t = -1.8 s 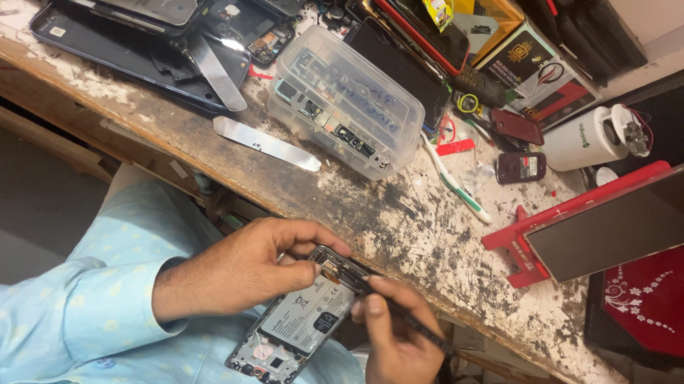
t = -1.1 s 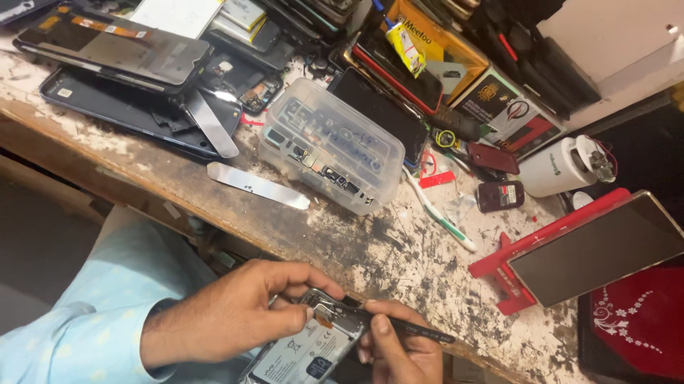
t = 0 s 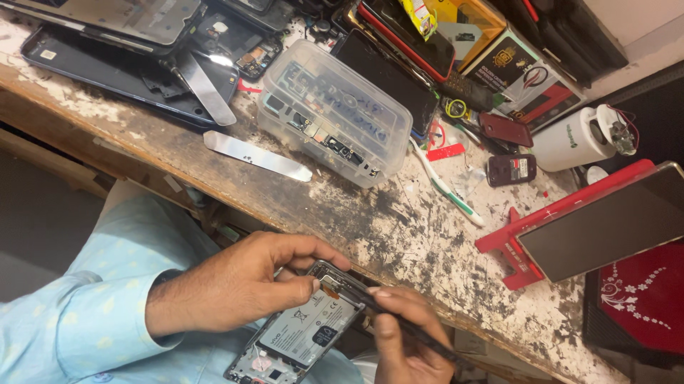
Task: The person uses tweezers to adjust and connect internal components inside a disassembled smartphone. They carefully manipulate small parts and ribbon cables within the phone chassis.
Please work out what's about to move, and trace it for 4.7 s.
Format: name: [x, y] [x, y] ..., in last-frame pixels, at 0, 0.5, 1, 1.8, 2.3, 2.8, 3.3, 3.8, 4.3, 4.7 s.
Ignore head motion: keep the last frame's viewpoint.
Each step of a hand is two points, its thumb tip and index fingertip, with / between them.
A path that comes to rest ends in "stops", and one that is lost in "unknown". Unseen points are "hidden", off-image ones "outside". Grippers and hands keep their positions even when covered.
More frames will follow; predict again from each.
opened smartphone chassis with exposed battery: [300, 329] [290, 342] [282, 346] [290, 338] [284, 333] [279, 333] [282, 336] [291, 325] [308, 328] [310, 332]
black tweezers: [408, 325] [350, 304] [346, 298] [357, 298] [339, 299] [362, 283] [363, 289] [370, 336] [402, 316] [403, 319]
left hand: [307, 290]/[348, 268] [307, 301]/[350, 255] [302, 302]/[340, 267] [307, 295]/[347, 255] [307, 283]/[337, 251] [303, 286]/[333, 257] [303, 292]/[334, 259] [296, 286]/[338, 248] [318, 288]/[354, 258] [318, 294]/[357, 262]
right hand: [383, 312]/[384, 299] [343, 309]/[341, 283] [331, 293]/[337, 281] [339, 295]/[343, 278] [319, 307]/[326, 274] [332, 308]/[334, 271] [335, 312]/[337, 277] [406, 317]/[375, 294] [383, 311]/[393, 299] [379, 311]/[389, 299]

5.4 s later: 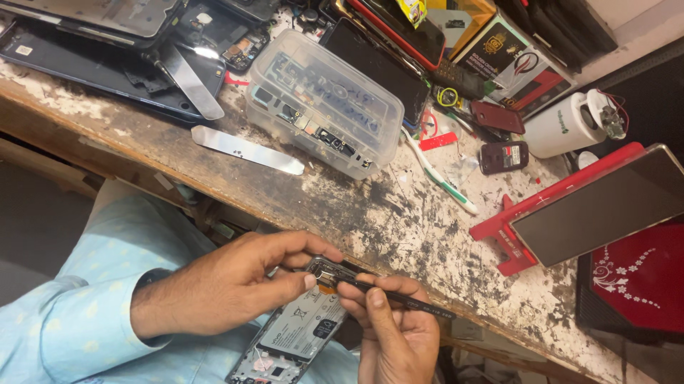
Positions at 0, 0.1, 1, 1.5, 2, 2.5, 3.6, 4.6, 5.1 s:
opened smartphone chassis with exposed battery: [296, 325] [294, 324] [279, 328] [274, 328] [271, 330] [280, 330] [308, 332] [308, 335] [318, 330]
black tweezers: [393, 297] [393, 297] [345, 287] [340, 285] [338, 276] [355, 296] [388, 274] [386, 267] [400, 269]
left hand: [309, 285]/[344, 260] [308, 280]/[340, 259] [289, 286]/[329, 254] [293, 285]/[326, 256] [293, 289]/[326, 256] [306, 282]/[339, 259] [320, 289]/[354, 265] [320, 290]/[361, 267] [326, 285]/[359, 268]
right hand: [376, 293]/[378, 281] [376, 293]/[379, 282] [324, 280]/[329, 261] [314, 283]/[320, 270] [314, 282]/[322, 277] [325, 297]/[332, 295] [340, 279]/[356, 263] [338, 282]/[357, 261] [348, 289]/[364, 257]

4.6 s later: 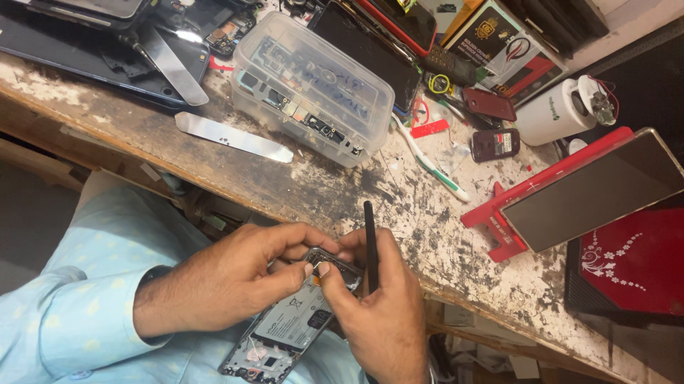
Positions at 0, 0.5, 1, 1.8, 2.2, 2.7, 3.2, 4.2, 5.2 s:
opened smartphone chassis with exposed battery: [292, 319] [302, 314] [309, 317] [305, 314] [307, 317] [310, 317] [311, 319] [275, 314] [276, 310]
black tweezers: [372, 250] [386, 252] [389, 251] [385, 254] [385, 254] [384, 254] [386, 254] [342, 279] [345, 270]
left hand: [303, 274]/[346, 250] [310, 269]/[345, 251] [309, 274]/[344, 255] [306, 273]/[341, 248] [305, 279]/[339, 254] [310, 278]/[346, 253] [306, 279]/[342, 250] [288, 268]/[324, 245] [282, 269]/[326, 246]
right hand: [323, 266]/[342, 245] [333, 272]/[349, 241] [336, 272]/[348, 252] [334, 275]/[347, 259] [336, 276]/[353, 265] [335, 279]/[351, 265] [336, 275]/[351, 266] [311, 279]/[315, 260] [315, 267]/[313, 251]

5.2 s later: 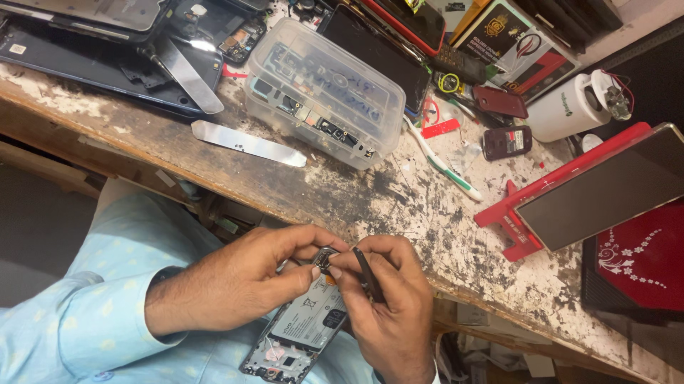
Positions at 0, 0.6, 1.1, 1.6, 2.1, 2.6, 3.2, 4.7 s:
black tweezers: [369, 275] [372, 276] [371, 277] [375, 278] [374, 273] [368, 274] [363, 277] [345, 276]
left hand: [308, 276]/[350, 253] [305, 279]/[348, 250] [316, 276]/[351, 255] [321, 278]/[350, 254] [316, 275]/[349, 250] [319, 271]/[342, 248] [310, 273]/[333, 249] [313, 268]/[331, 247]
right hand: [339, 273]/[336, 257] [340, 272]/[342, 258] [345, 276]/[343, 260] [348, 276]/[348, 260] [342, 273]/[342, 259] [337, 275]/[337, 259] [331, 276]/[328, 263] [321, 266]/[330, 253]

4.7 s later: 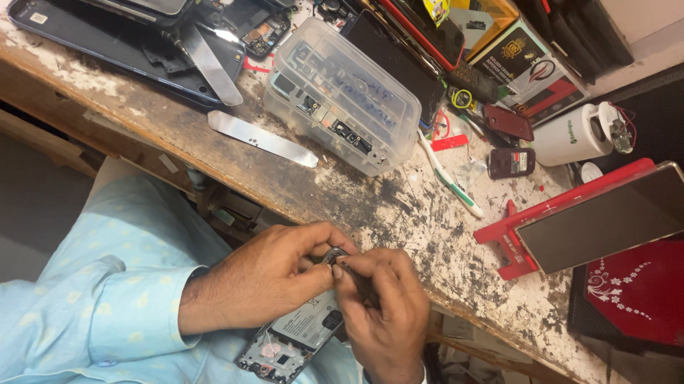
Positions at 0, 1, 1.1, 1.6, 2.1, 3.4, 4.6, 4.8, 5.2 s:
opened smartphone chassis with exposed battery: [303, 317] [332, 326] [333, 325] [322, 326] [323, 323] [322, 326] [330, 331] stops
black tweezers: [361, 285] [413, 275] [413, 276] [381, 305] [394, 291] [408, 285] [419, 277] [420, 277] [418, 271]
left hand: [332, 274]/[349, 254] [354, 288]/[369, 268] [353, 287]/[371, 263] [342, 283]/[366, 255] [343, 281]/[369, 262] [338, 290]/[366, 267] [346, 297]/[370, 275] [345, 297]/[370, 275] [337, 297]/[360, 272]
right hand: [337, 272]/[348, 260] [361, 278]/[375, 257] [362, 275]/[377, 254] [355, 277]/[370, 267] [355, 275]/[364, 264] [354, 278]/[374, 263] [358, 287]/[376, 268] stops

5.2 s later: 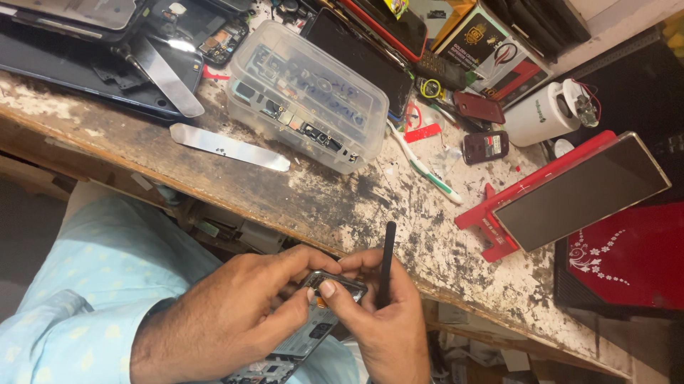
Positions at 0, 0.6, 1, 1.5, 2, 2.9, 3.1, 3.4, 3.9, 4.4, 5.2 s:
opened smartphone chassis with exposed battery: [297, 336] [295, 338] [293, 341] [292, 326] [296, 326] [307, 320] [310, 322] stops
black tweezers: [386, 266] [382, 260] [379, 259] [374, 257] [369, 256] [411, 303] [402, 302] [400, 300] [400, 290] [400, 295] [400, 301]
left hand: [303, 300]/[328, 273] [306, 301]/[327, 273] [303, 303]/[324, 278] [292, 287]/[330, 259] [303, 281]/[331, 257] [310, 279]/[337, 257] [310, 281]/[339, 260] [312, 284]/[339, 261] [311, 286]/[339, 263] [311, 286]/[340, 265] [315, 291]/[341, 264]
right hand: [327, 288]/[343, 263] [327, 287]/[341, 262] [325, 290]/[339, 266] [322, 282]/[333, 257] [317, 275]/[332, 254] [382, 299]/[388, 284] [364, 296]/[375, 280] [359, 294]/[369, 277] [364, 287]/[368, 272] [361, 289]/[368, 275] [359, 293]/[368, 278]

